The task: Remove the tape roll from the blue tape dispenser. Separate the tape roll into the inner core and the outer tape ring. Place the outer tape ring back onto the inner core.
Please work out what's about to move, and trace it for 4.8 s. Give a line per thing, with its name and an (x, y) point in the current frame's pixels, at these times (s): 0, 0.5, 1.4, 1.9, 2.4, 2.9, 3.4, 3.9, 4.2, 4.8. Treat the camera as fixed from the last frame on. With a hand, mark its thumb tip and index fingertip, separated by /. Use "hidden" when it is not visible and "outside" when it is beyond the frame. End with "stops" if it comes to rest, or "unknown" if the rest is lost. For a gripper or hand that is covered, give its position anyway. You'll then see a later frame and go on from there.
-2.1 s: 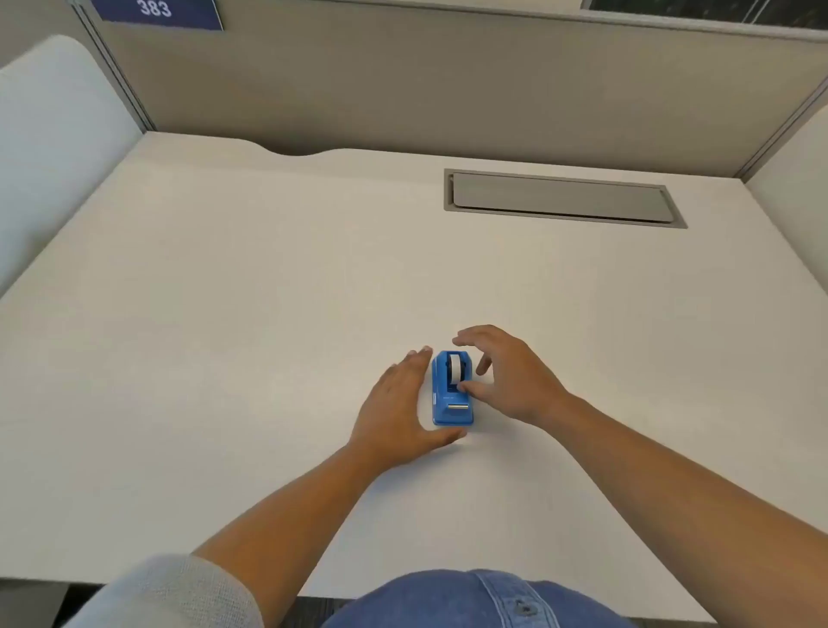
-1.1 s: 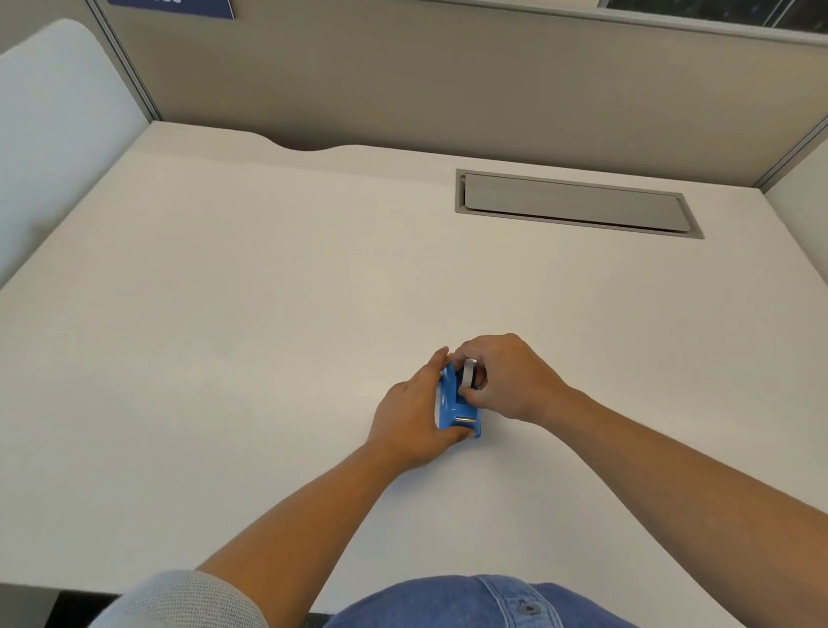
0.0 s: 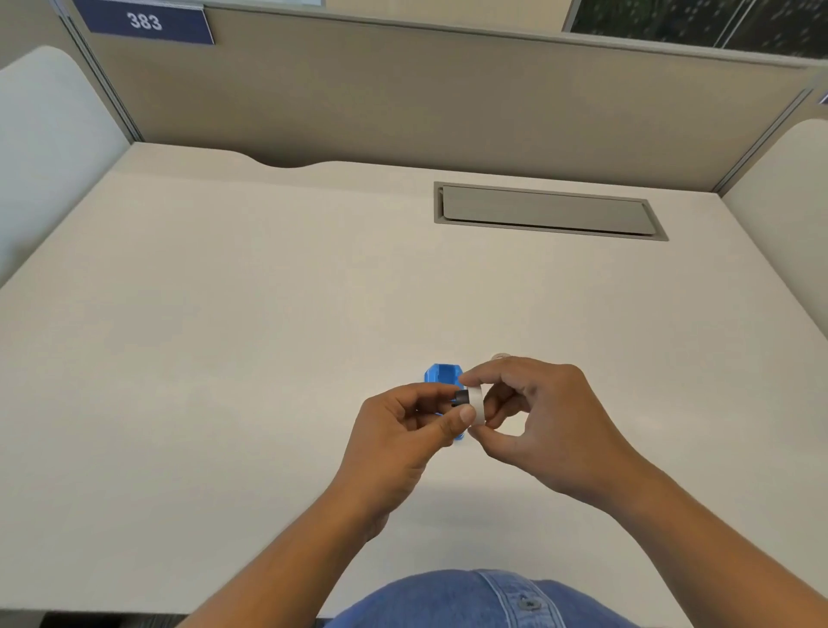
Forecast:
white tape ring: (476, 405) (487, 396) (485, 400) (484, 404) (503, 390) (493, 370) (494, 344) (507, 387) (507, 397) (511, 398)
black inner core: (462, 400) (473, 393) (519, 408) (527, 411) (514, 436) (499, 416) (492, 383) (446, 351) (443, 348) (444, 343)
left hand: (473, 409)/(468, 391) (477, 401)/(479, 389) (482, 398)/(481, 376) (484, 397)/(483, 396) (512, 443)/(507, 406) (521, 423)/(505, 389) (498, 398)/(505, 365) (451, 368)/(444, 347) (443, 363)/(449, 327) (439, 355)/(440, 328)
right hand: (471, 425)/(457, 385) (479, 423)/(470, 368) (489, 416)/(479, 402) (490, 404)/(477, 397) (488, 397)/(473, 406) (489, 384)/(469, 381) (488, 352)/(478, 352) (495, 408)/(508, 382) (499, 417)/(510, 390) (495, 379)/(506, 349)

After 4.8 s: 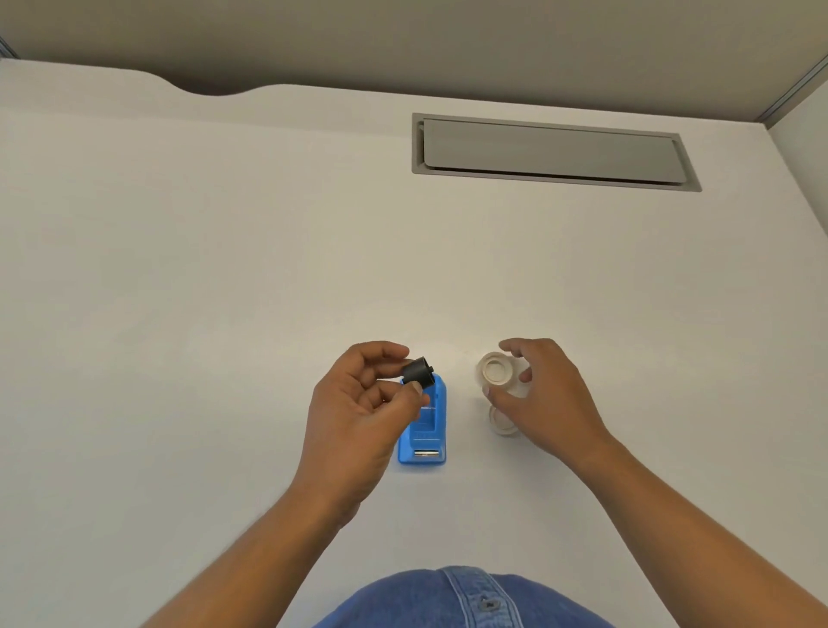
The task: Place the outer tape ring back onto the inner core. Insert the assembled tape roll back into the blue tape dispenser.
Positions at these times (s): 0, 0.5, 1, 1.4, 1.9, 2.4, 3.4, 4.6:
black inner core: (418, 373) (412, 390) (430, 478) (451, 549) (446, 599) (430, 609) (430, 503) (421, 394)
clear tape roll: (497, 370) (497, 362) (498, 508) (488, 578) outside (455, 626) (443, 502) (427, 395)
left hand: (411, 387)/(412, 355) (408, 406)/(415, 375) (420, 484)/(440, 470) (445, 563)/(452, 543) (443, 608)/(451, 589) outside/(441, 595) (410, 495)/(424, 495) (413, 400)/(417, 372)
right hand: (485, 390)/(500, 350) (483, 373)/(491, 340) (495, 516)/(481, 481) (478, 594)/(475, 567) outside/(460, 602) outside/(467, 536) (457, 508)/(453, 516) (439, 398)/(435, 394)

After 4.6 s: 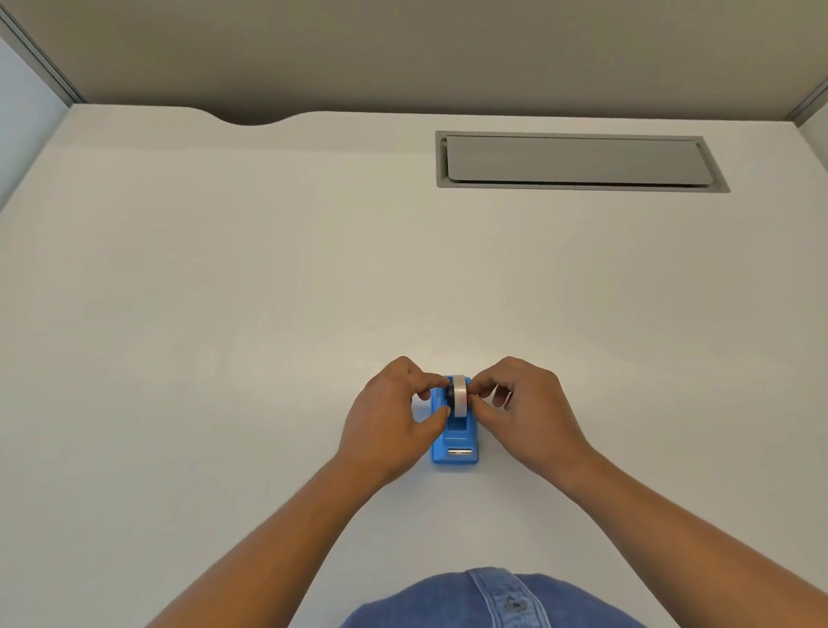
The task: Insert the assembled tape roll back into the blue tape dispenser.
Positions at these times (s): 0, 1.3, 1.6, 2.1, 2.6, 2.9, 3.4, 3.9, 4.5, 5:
left hand: (445, 401)/(449, 374) (451, 389)/(455, 378) (453, 391)/(451, 370) (458, 450)/(451, 367) (458, 447)/(449, 365) (463, 459)/(453, 355) (464, 463)/(449, 360) (462, 463)/(452, 367) (462, 463)/(454, 379) (464, 462)/(454, 375)
right hand: (470, 399)/(466, 395) (470, 406)/(466, 390) (470, 406)/(468, 390) (467, 401)/(466, 393) (470, 400)/(461, 392) (475, 407)/(461, 391) (462, 401)/(451, 388) (465, 392)/(465, 396) (466, 399)/(463, 403) (470, 423)/(468, 430)

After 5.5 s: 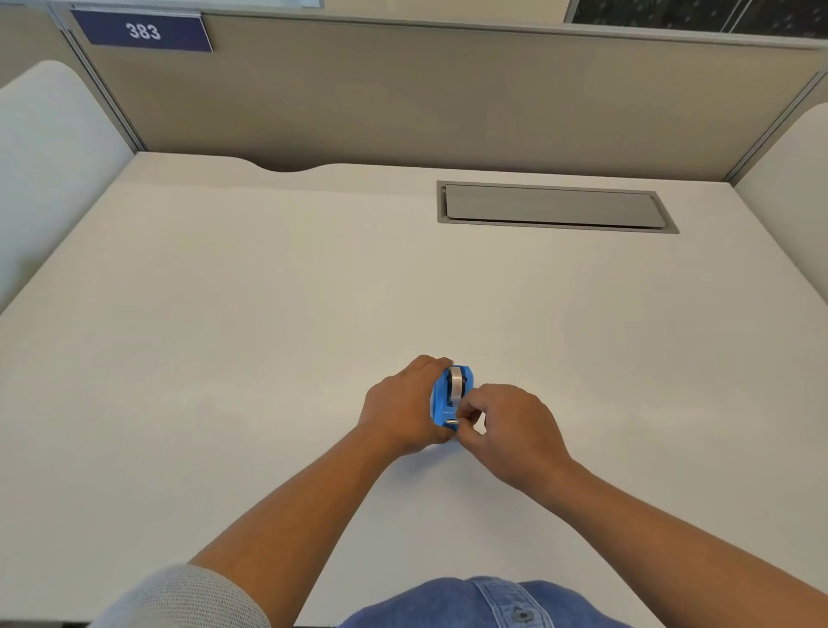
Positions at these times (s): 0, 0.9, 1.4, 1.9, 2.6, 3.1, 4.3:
left hand: (459, 426)/(452, 360) (455, 430)/(448, 356) (456, 429)/(449, 357) (458, 429)/(449, 357) (456, 431)/(449, 357) (454, 430)/(449, 359) (442, 452)/(439, 353)
right hand: (460, 417)/(460, 421) (453, 447)/(455, 448) (456, 458)/(461, 460) (458, 454)/(462, 450) (454, 434)/(479, 440) (452, 439)/(478, 439) (455, 454)/(479, 441)

